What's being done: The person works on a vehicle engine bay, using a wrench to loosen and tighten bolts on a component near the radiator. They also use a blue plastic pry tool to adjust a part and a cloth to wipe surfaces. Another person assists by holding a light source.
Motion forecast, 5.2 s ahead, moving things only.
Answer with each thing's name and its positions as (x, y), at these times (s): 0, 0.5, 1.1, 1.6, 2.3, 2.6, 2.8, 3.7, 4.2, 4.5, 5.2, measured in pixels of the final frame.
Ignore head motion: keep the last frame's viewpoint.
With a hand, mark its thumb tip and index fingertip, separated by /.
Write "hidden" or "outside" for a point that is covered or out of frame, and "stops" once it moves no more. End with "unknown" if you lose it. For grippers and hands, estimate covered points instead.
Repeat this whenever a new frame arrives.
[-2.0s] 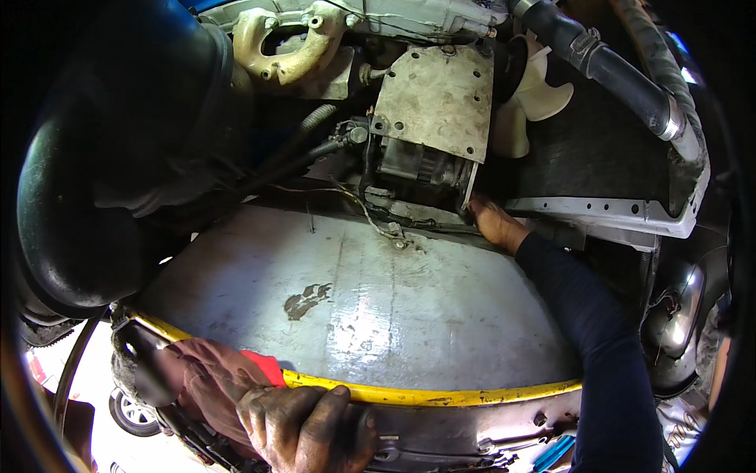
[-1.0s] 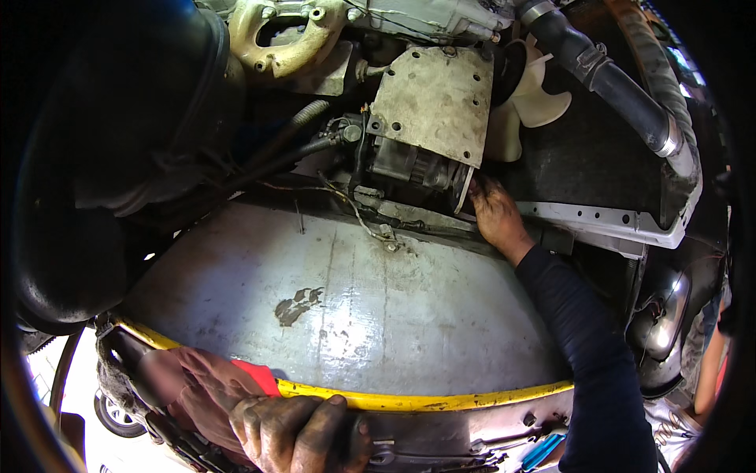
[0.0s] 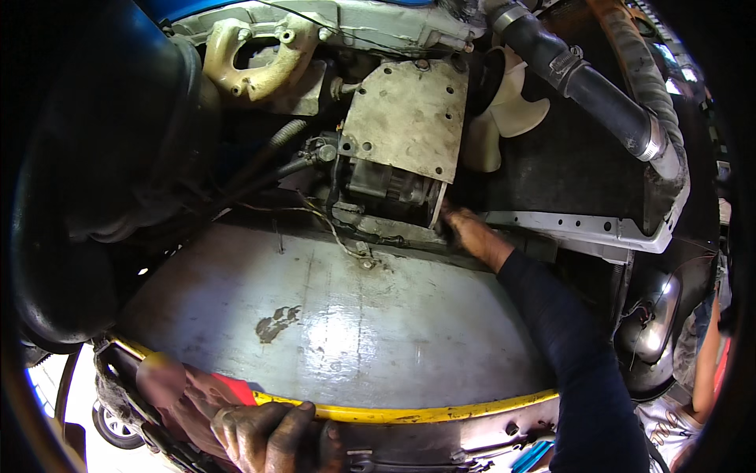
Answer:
right hand: (440, 205)/(437, 218) (437, 194)/(450, 180) (439, 192)/(445, 188) (438, 196)/(447, 187) (433, 198)/(440, 190) (437, 201)/(438, 200) (439, 210)/(435, 224) (437, 195)/(452, 173) (441, 192)/(453, 174) (438, 196)/(455, 172) (433, 195)/(448, 175)

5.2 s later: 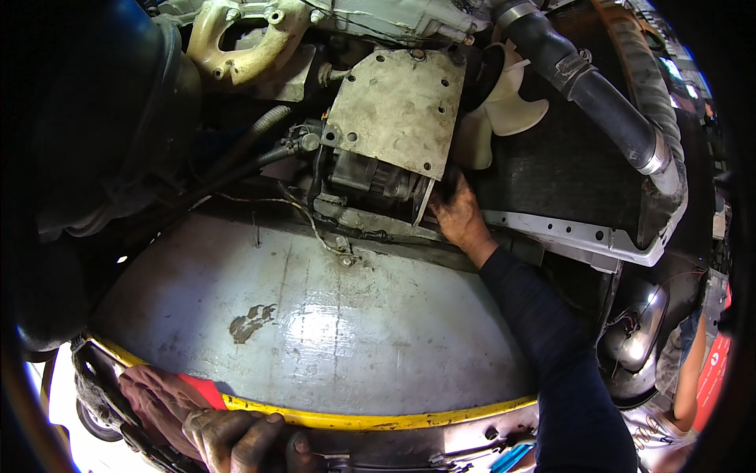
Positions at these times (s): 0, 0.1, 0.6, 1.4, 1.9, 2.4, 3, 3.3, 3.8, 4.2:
left hand: (299, 432)/(274, 418) (300, 433)/(275, 418) (303, 433)/(276, 418) (307, 437)/(275, 421) (321, 451)/(290, 435) (375, 225)/(362, 206) (394, 215)/(384, 181) (397, 201)/(379, 172) (391, 196)/(383, 167) (389, 195)/(385, 170)
right hand: (420, 190)/(436, 170) (420, 189)/(437, 169) (418, 192)/(431, 185) (419, 193)/(418, 217) (417, 201)/(422, 207) (424, 190)/(453, 159) (414, 194)/(438, 168) (416, 189)/(436, 162) (421, 198)/(426, 178) (430, 189)/(437, 175)

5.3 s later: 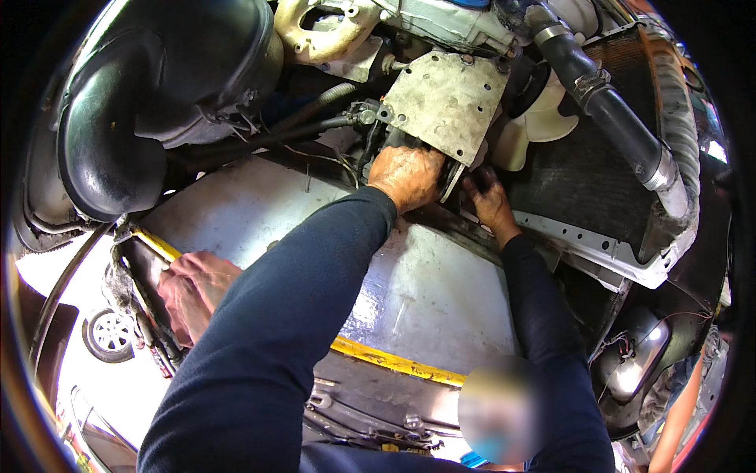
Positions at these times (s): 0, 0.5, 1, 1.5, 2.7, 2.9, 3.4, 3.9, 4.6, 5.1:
silver combination wrench: hidden hidden hidden hidden (479, 195) (475, 185) (463, 210) (509, 195) (506, 190) (534, 219)
left hand: (430, 178)/(430, 159) (430, 176)/(430, 151) (432, 180)/(430, 156) (441, 183)/(430, 157) (416, 197)/(417, 195) (401, 184)/(400, 184) (380, 158)/(358, 153) (361, 141)/(352, 132) (350, 99)/(347, 74) (399, 53)/(382, 38)
right hand: (461, 179)/(471, 167) (457, 179)/(471, 168) (458, 176)/(459, 175) (451, 196)/(444, 195) (474, 201)/(465, 208) (466, 185)/(461, 189) (465, 182)/(456, 180) (509, 204)/(503, 202) (510, 206)/(516, 202) (523, 270)/(527, 272)

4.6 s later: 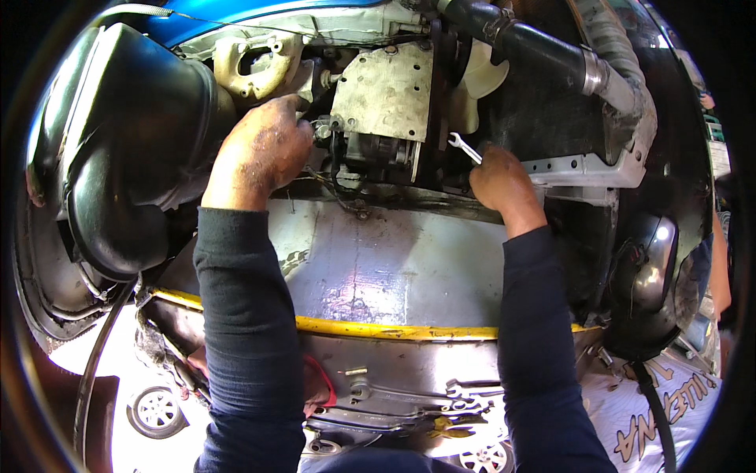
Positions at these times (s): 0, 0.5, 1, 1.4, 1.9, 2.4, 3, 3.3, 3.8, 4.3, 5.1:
silver combination wrench: (469, 151) (483, 165) (389, 422) (393, 425) stops
left hand: (300, 122)/(292, 102) (325, 70)/(308, 62) (284, 447)/(288, 443) (239, 437)/(239, 433) (230, 338)/(216, 314) (239, 250)/(235, 225) (288, 209)/(288, 199) (315, 229)/(309, 207) (308, 223)/(305, 222) (286, 163)/(280, 148) (270, 143)/(265, 148)
right hand: (478, 165)/(483, 159) (495, 211)/(503, 212) (410, 432)/(413, 421) (412, 430)/(427, 417) (518, 335)/(540, 319) (494, 276)/(505, 269) (507, 289)/(515, 284) (508, 289)/(516, 286) (507, 291)/(516, 289) (505, 288)/(514, 284) (493, 292)/(508, 282)

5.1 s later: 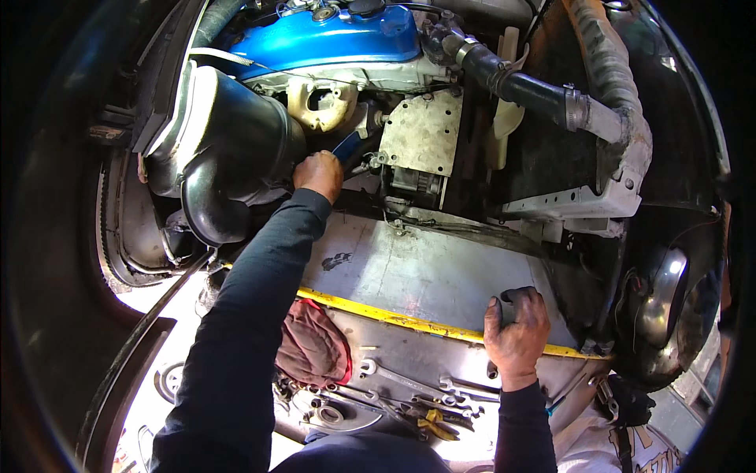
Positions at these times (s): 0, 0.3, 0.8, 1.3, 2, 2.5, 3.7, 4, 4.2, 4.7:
blue plastic panel: (346, 147) (352, 151) (350, 153) (354, 159) (353, 168) (356, 165) (333, 162) (336, 167) (336, 178) (345, 184)
left hand: (333, 163)/(329, 166) (340, 175)/(336, 177) (333, 177)/(332, 178) (329, 190)/(328, 189) (330, 212)/(329, 209) (330, 205)/(333, 197) (307, 217)/(308, 205) (315, 224)/(308, 197) (301, 238)/(288, 209) (308, 215)/(305, 198)
right hand: (495, 303)/(509, 296) (494, 300)/(509, 294) (498, 298)/(510, 295) (499, 299)/(510, 294) (503, 297)/(513, 294) (502, 297)/(510, 294) (349, 163)/(340, 149) (352, 178)/(347, 161) (364, 189)/(359, 175) (370, 206)/(364, 191)

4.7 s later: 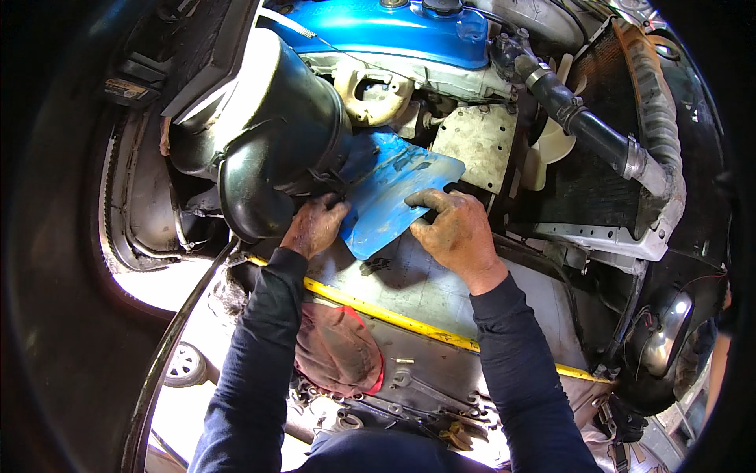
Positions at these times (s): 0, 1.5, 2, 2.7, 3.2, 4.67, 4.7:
blue plastic panel: (390, 189) (403, 154) (358, 154) (376, 150) (394, 154) (390, 131) (390, 131)
left hand: (342, 214)/(337, 196) (332, 205)/(339, 199) (330, 201)/(322, 191) (336, 203)/(334, 191) (345, 198)/(346, 186) (330, 171)/(321, 173) (330, 174)/(321, 174)
right hand: (422, 218)/(416, 201) (441, 177)/(438, 145) (393, 153)/(373, 122) (385, 190)/(384, 190) (404, 193)/(403, 190) (392, 177)/(415, 153) (392, 173)/(416, 148)

